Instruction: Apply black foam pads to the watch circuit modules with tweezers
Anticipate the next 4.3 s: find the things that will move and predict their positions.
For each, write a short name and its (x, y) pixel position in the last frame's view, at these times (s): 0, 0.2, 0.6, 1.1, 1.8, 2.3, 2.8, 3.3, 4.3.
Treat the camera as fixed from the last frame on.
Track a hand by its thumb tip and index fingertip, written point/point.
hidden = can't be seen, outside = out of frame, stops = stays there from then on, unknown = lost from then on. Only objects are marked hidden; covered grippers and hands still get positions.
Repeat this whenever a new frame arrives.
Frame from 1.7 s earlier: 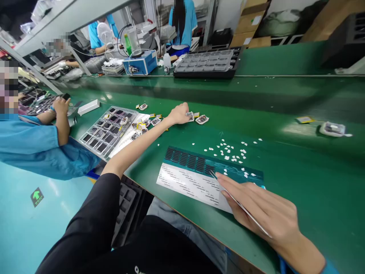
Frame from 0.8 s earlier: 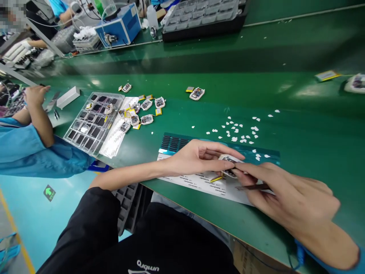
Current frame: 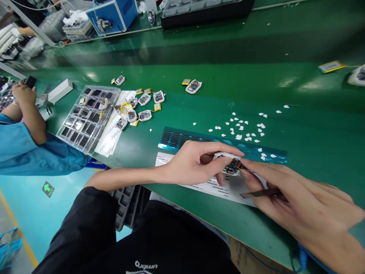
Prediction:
metal tweezers: (263, 193) (253, 194) (272, 184) (272, 186) (281, 201) (268, 195) (258, 189) (244, 198) (287, 182)
white watch module with yellow battery: (229, 164) (226, 166) (227, 166) (231, 172) (229, 172) (229, 175) (227, 167) (225, 168) (232, 179)
left hand: (234, 160)/(246, 161) (232, 160)/(245, 163) (235, 164)/(242, 162) (240, 170)/(248, 168) (237, 170)/(244, 169) (237, 173)/(244, 173) (233, 167)/(236, 159) (230, 170)/(224, 162) (242, 183)/(228, 176)
right hand: (249, 168)/(255, 158) (252, 172)/(250, 164) (244, 166)/(246, 164) (265, 164)/(247, 152) (252, 178)/(248, 157) unknown

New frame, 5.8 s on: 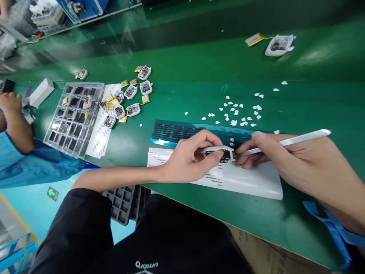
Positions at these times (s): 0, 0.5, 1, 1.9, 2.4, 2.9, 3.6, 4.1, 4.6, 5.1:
metal tweezers: (283, 142) (282, 138) (298, 142) (285, 149) (284, 148) (285, 152) (279, 153) (274, 145) (274, 160) (298, 159)
white watch module with yellow battery: (221, 155) (221, 155) (224, 151) (230, 159) (230, 160) (228, 161) (198, 121) (216, 148) (214, 153) (182, 95)
left hand: (227, 155)/(218, 150) (225, 153)/(222, 149) (222, 157)/(233, 144) (226, 173)/(243, 150) (226, 173)/(244, 150) (225, 164)/(241, 152) (188, 121)/(196, 119) (207, 143)/(214, 145) (207, 147)/(211, 151) (178, 96)/(189, 93)
right hand: (248, 135)/(237, 155) (248, 141)/(245, 156) (295, 125)/(269, 150) (257, 139)/(249, 163) (264, 138)/(255, 163) (254, 145)/(247, 165) (241, 150)/(233, 149) (240, 145)/(230, 144) (249, 161)/(235, 148) (266, 152)/(259, 135)

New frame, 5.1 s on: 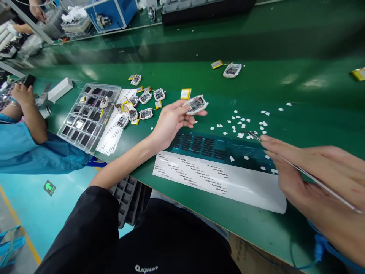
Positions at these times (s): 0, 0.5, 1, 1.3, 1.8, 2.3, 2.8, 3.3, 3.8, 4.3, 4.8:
metal tweezers: (302, 171) (273, 194) (259, 194) (257, 194) (265, 193) (273, 187) (295, 195) (311, 201) (297, 196) (323, 177) (262, 174)
white watch module with yellow battery: (196, 104) (216, 129) (216, 133) (216, 134) (215, 136) (214, 135) (209, 124) (181, 69) (163, 74) stops
white watch module with yellow battery: (232, 70) (232, 70) (232, 70) (232, 70) (232, 70) (232, 70) (232, 70) (232, 70) (204, 65) (248, 135) (231, 156)
left hand: (193, 105)/(203, 104) (222, 136)/(205, 133) (222, 140)/(203, 140) (223, 140)/(203, 141) (236, 141)/(201, 145) (233, 140)/(201, 142) (232, 139)/(209, 127) (177, 75)/(182, 70) (201, 71)/(203, 67) (249, 118)/(249, 117) (243, 160)/(245, 150)
right hand: (273, 164)/(268, 147) (259, 183)/(242, 163) (251, 183)/(237, 161) (247, 188)/(234, 161) (246, 189)/(232, 170) (249, 174)/(236, 157) (270, 179)/(270, 165) (258, 183)/(273, 168) (262, 165)/(282, 167) (290, 163)/(271, 157) (245, 165)/(247, 147)

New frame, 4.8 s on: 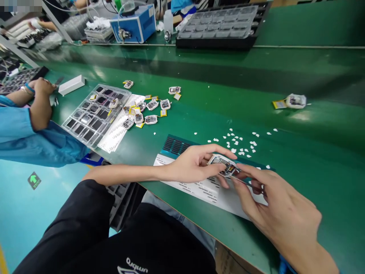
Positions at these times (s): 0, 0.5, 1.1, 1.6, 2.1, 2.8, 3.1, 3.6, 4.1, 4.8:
metal tweezers: (248, 183) (240, 184) (251, 181) (254, 179) (236, 186) (238, 201) (256, 187) (279, 186) (272, 183) (263, 178)
white watch module with yellow battery: (224, 166) (220, 168) (222, 173) (222, 173) (220, 172) (219, 175) (221, 181) (226, 177) (224, 171) (221, 168)
left hand: (234, 170)/(236, 162) (222, 172)/(239, 164) (226, 174)/(235, 174) (225, 173)/(233, 169) (222, 176)/(224, 168) (224, 177)/(221, 177) (226, 182)/(223, 179) (233, 178)/(227, 172) (230, 169)/(221, 164) (226, 165)/(219, 161)
right hand: (235, 176)/(238, 158) (228, 177)/(227, 174) (242, 174)/(235, 170) (245, 171)/(238, 158) (243, 180)/(236, 163) (242, 188)/(233, 168) (232, 176)/(227, 175) (252, 169)/(243, 188) unknown

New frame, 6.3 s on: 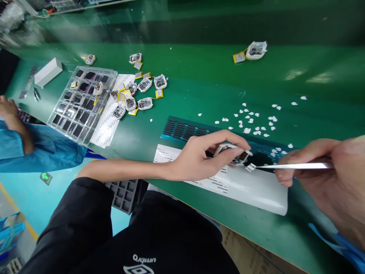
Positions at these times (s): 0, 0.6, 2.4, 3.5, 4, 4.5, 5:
metal tweezers: (297, 166) (303, 174) hidden (289, 179) (317, 181) (329, 190) (287, 197)
white watch module with yellow battery: (235, 155) (248, 172) (253, 122) (242, 160) (245, 171) (246, 102) (243, 120)
left hand: (244, 150)/(245, 151) (241, 185)/(277, 174) (228, 122)/(228, 122) (233, 157)/(226, 158) (232, 163)/(231, 168) (219, 106)/(220, 114) (243, 129)/(217, 124)
right hand: (353, 137)/(290, 168) (312, 148)/(279, 173) unknown

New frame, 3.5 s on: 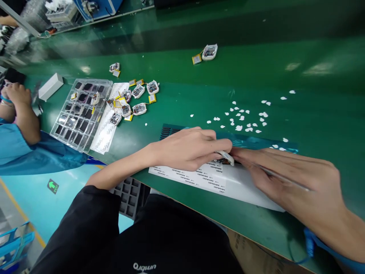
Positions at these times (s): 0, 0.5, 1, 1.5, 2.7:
metal tweezers: (275, 174) (296, 174) (305, 182) (274, 192) (257, 200)
white watch module with yellow battery: (224, 158) (226, 168) (202, 107) (202, 122) (209, 137)
left hand: (222, 156)/(218, 157) (221, 161)/(223, 167) (204, 108)/(206, 115) (226, 128)/(204, 125) (241, 145)/(208, 140)
right hand: (245, 160)/(228, 157) (256, 155)/(259, 146) (264, 168)/(263, 147) (262, 182)/(246, 164) (240, 192)/(227, 170)

